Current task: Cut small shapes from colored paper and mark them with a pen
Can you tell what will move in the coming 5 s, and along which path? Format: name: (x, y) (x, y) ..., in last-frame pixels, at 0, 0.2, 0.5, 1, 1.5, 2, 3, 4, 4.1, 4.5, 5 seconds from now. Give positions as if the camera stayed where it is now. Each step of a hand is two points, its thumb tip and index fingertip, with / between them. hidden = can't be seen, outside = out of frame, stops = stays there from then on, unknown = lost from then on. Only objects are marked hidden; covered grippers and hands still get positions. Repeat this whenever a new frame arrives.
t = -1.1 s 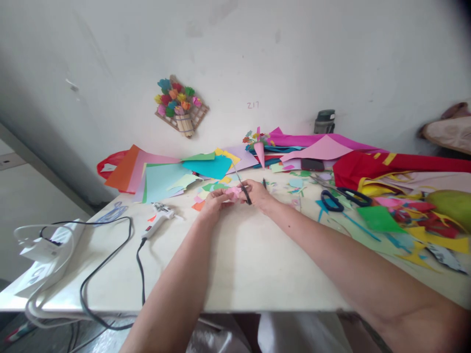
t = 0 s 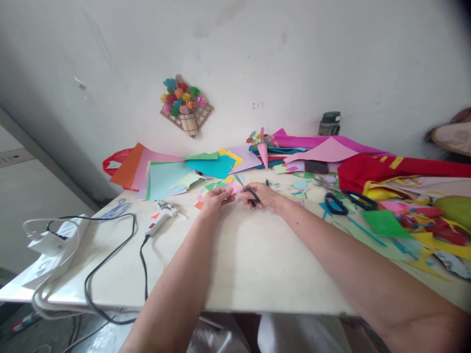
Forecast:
right hand: (238, 196)/(242, 194) (238, 197)/(244, 200) (239, 199)/(246, 202) (238, 201)/(244, 203) (238, 202)/(247, 205) (238, 202)/(248, 204) (238, 202)/(247, 204) stops

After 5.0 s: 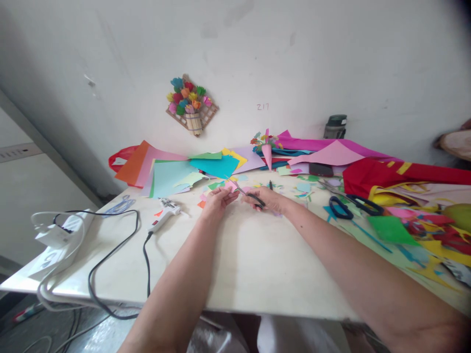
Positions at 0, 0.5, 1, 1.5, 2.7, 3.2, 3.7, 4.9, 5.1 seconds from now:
small pink paper piece: (231, 186) (231, 186) (231, 186) (232, 187) (234, 194) stops

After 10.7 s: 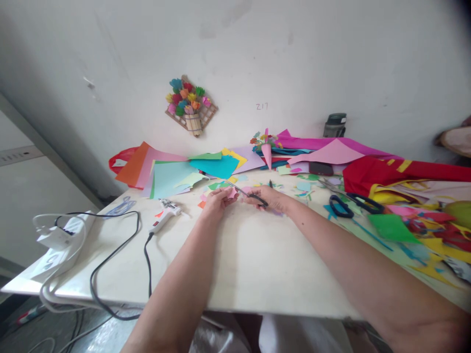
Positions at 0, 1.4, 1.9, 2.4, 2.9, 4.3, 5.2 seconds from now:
small pink paper piece: (233, 193) (230, 190) (230, 190) (227, 188) stops

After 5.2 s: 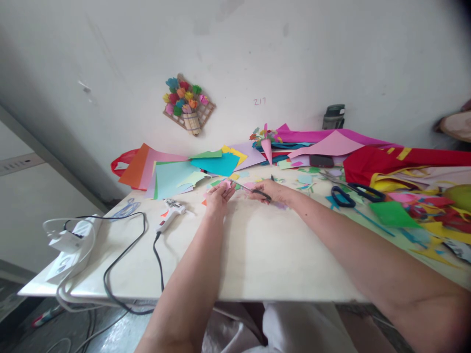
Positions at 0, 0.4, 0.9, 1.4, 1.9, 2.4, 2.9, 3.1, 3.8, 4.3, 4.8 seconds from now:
black-handled scissors: (252, 190) (253, 186) (253, 182) (260, 174) (258, 173) (254, 175) (257, 176) (256, 177) (255, 179) (257, 177) (252, 186)
small pink paper piece: (227, 184) (229, 183) (236, 182) (246, 185) (247, 186) (244, 188) (244, 188) (246, 189) (247, 190) (244, 188) (239, 187)
left hand: (226, 183)/(226, 184) (228, 183)/(228, 184) (232, 184)/(232, 183) (239, 185)/(238, 184) (239, 186)/(239, 180) (238, 185)/(235, 188) (242, 188)/(241, 186) (244, 189)/(241, 186) (245, 190)/(243, 191) (240, 188)/(237, 190) (239, 185)/(237, 189)
right hand: (246, 200)/(252, 199) (247, 191)/(251, 194) (246, 191)/(249, 187) (250, 176)/(253, 176) (249, 178)/(251, 175) (247, 186)/(249, 177) (246, 185)/(253, 177) (248, 187)/(252, 178) (251, 190)/(251, 180) (248, 188)/(252, 181) (246, 194)/(249, 193)

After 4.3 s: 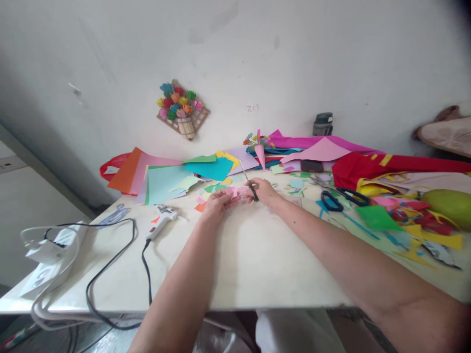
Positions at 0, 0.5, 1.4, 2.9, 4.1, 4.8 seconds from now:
black-handled scissors: (249, 182) (245, 191) (256, 184) (257, 175) (272, 183) (270, 182)
right hand: (240, 194)/(245, 186) (238, 200)/(242, 198) (245, 189)/(250, 184) (252, 183)/(253, 177) (273, 188)/(275, 185) (267, 194)/(273, 194)

